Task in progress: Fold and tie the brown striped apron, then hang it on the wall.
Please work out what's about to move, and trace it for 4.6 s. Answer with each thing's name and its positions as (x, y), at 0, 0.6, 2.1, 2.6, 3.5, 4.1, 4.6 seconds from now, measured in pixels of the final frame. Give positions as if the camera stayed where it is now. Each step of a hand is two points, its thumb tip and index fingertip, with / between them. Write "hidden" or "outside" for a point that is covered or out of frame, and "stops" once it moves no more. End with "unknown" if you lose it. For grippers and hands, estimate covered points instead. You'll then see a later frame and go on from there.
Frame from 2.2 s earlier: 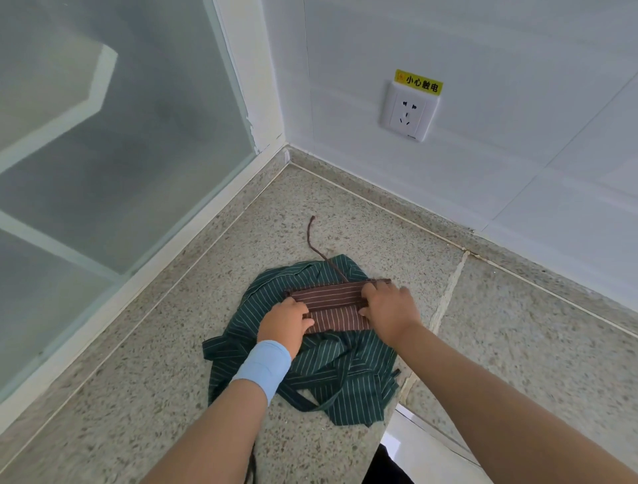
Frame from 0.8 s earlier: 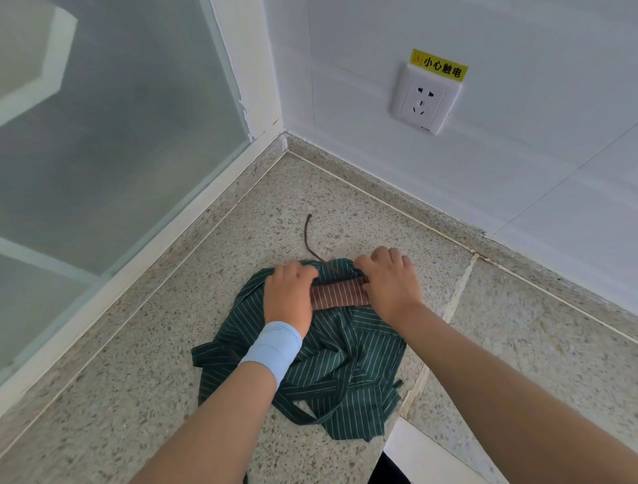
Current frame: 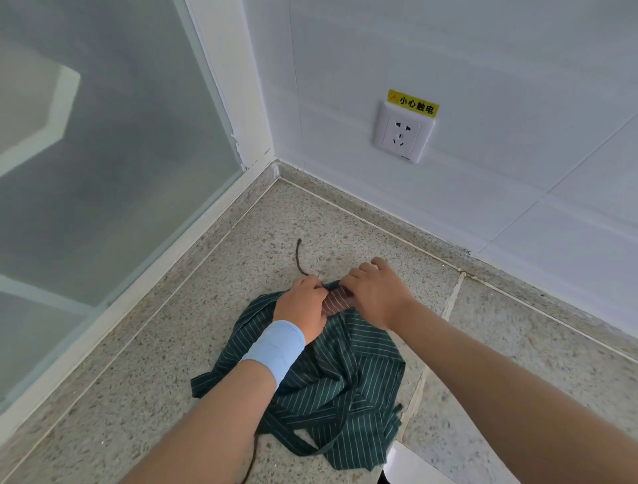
brown striped apron: (336, 300) (353, 299) (392, 254) (366, 187) (399, 313) (377, 290) (380, 345)
left hand: (325, 310)/(324, 298) (362, 310)/(367, 311) (461, 356)/(385, 199) (377, 255)/(356, 167) (379, 254)/(412, 282) (356, 233)/(412, 243) (372, 311)/(385, 310)
right hand: (349, 297)/(343, 282) (388, 329)/(358, 254) (395, 212)/(397, 230) (431, 238)/(414, 253) (363, 218)/(358, 222) (372, 334)/(377, 355) (400, 276)/(420, 289)

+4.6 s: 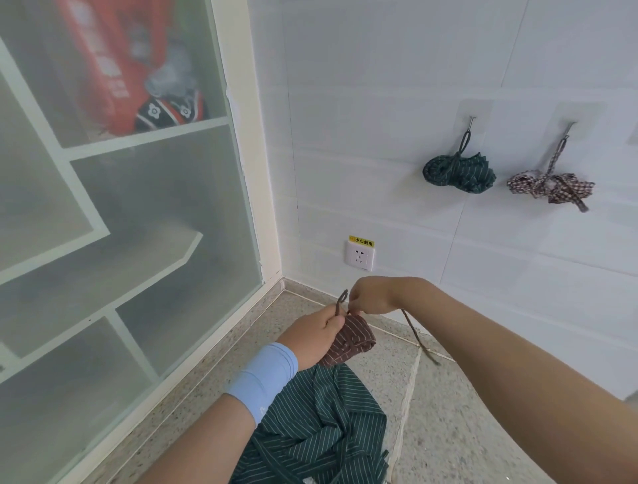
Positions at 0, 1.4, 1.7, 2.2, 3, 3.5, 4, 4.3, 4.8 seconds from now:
brown striped apron: (349, 338) (335, 358) (334, 385) (339, 409) (345, 406) (345, 411) (343, 405) (340, 405) (334, 405)
left hand: (341, 313)/(349, 319) (324, 347)/(330, 341) (319, 381)/(327, 381) (337, 392)/(336, 396) (345, 385)/(340, 399) (343, 392)/(344, 384) (336, 392)/(336, 386) (334, 397)/(339, 394) (327, 390)/(328, 397)
right hand: (354, 307)/(366, 316) (343, 345)/(335, 349) (339, 402)/(343, 379) (341, 404)/(344, 392) (351, 390)/(347, 388) (349, 392)/(348, 400) (348, 397)/(349, 396) (345, 397)/(346, 398) (336, 393)/(336, 395)

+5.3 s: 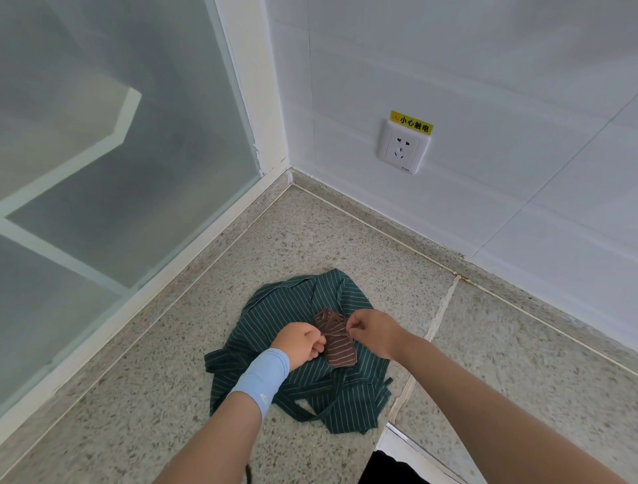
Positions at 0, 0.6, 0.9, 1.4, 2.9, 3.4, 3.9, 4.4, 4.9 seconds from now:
brown striped apron: (336, 338) (334, 334) (334, 331) (338, 336) (330, 352) (332, 355) (336, 356) (338, 359) (340, 367)
left hand: (313, 335)/(323, 347) (321, 333)/(300, 348) (321, 332)/(308, 353) (335, 341)/(325, 346) (314, 336)/(315, 335) (334, 323)/(339, 329) (342, 328)/(342, 331) (346, 327)/(344, 331) (340, 342)/(340, 343)
right hand: (351, 329)/(348, 333) (362, 331)/(361, 336) (360, 325)/(360, 331) (356, 320)/(364, 338) (344, 332)/(340, 332) (335, 334)/(336, 331) (341, 326)/(339, 328) (357, 327)/(349, 338) (346, 338)/(346, 341)

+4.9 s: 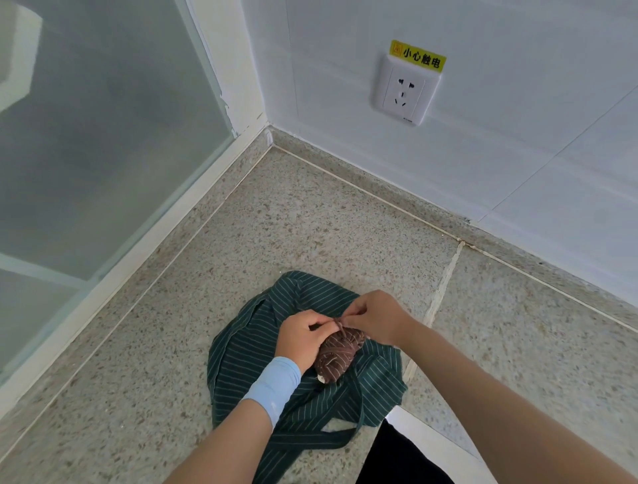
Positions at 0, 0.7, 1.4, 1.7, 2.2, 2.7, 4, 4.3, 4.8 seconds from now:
brown striped apron: (338, 351) (330, 358) (331, 365) (339, 363) (348, 363) (353, 361) outside hidden hidden
left hand: (337, 325)/(337, 326) (332, 328)/(341, 332) (325, 335)/(326, 339) (325, 330)/(329, 342) (320, 343)/(334, 351) (327, 336)/(338, 349) unknown
right hand: (343, 320)/(344, 323) (335, 338)/(335, 335) (341, 354)/(340, 351) (337, 345)/(347, 350) (361, 348)/(373, 370) (368, 343)/(375, 363) unknown

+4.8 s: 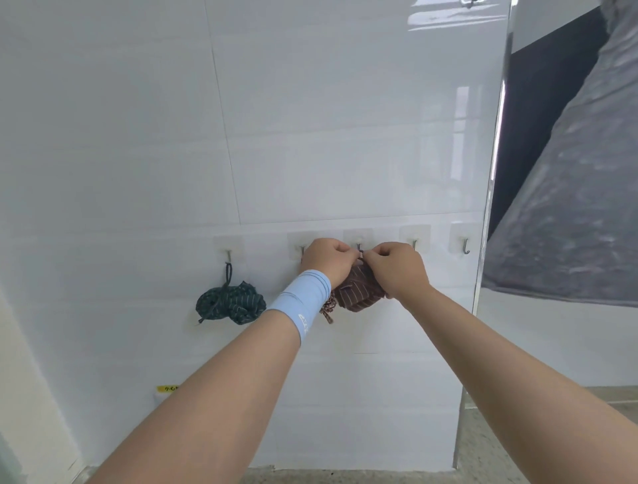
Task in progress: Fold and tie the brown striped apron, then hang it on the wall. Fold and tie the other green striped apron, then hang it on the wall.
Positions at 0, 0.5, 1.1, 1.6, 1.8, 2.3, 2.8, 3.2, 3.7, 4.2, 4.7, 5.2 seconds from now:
brown striped apron: (358, 286) (358, 299) (345, 296) (364, 289) stops
left hand: (356, 250)/(358, 260) (359, 286)/(357, 271) (331, 304)/(329, 286) outside outside outside outside outside outside outside outside outside
right hand: (371, 254)/(367, 269) (363, 261)/(366, 276) (348, 306)/(352, 292) outside outside outside outside outside outside outside (156, 465)/(127, 451) (129, 428)/(116, 456)

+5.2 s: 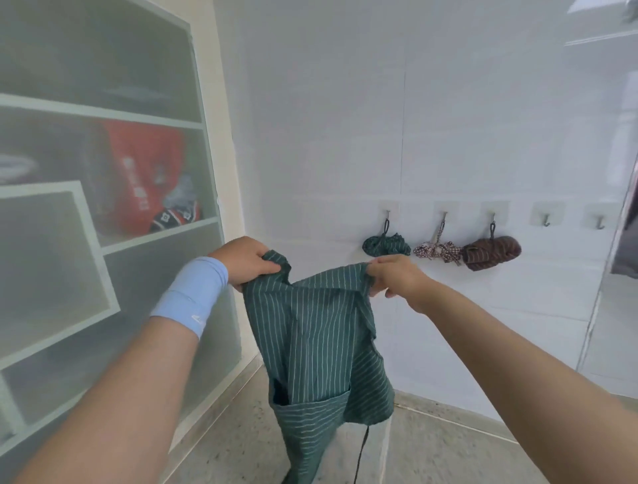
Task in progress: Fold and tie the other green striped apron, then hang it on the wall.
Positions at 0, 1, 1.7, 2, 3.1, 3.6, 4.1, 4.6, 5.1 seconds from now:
green striped apron with pocket: (317, 359) (303, 384) (307, 451) (308, 474) (309, 434) (305, 466) outside (306, 483) (311, 474)
left hand: (279, 266)/(268, 277) (263, 310)/(257, 310) (297, 462)/(295, 437) (288, 478)/outside (293, 385)/(286, 392) (300, 456)/(300, 465) (282, 451)/(284, 444) (273, 446)/(290, 453) (272, 429)/(267, 436)
right hand: (370, 271)/(366, 281) (343, 306)/(342, 312) (334, 454)/(322, 432) (336, 454)/(331, 463) (319, 380)/(315, 379) (325, 454)/(325, 470) (331, 454)/(328, 439) (336, 417)/(334, 423) (341, 399)/(343, 405)

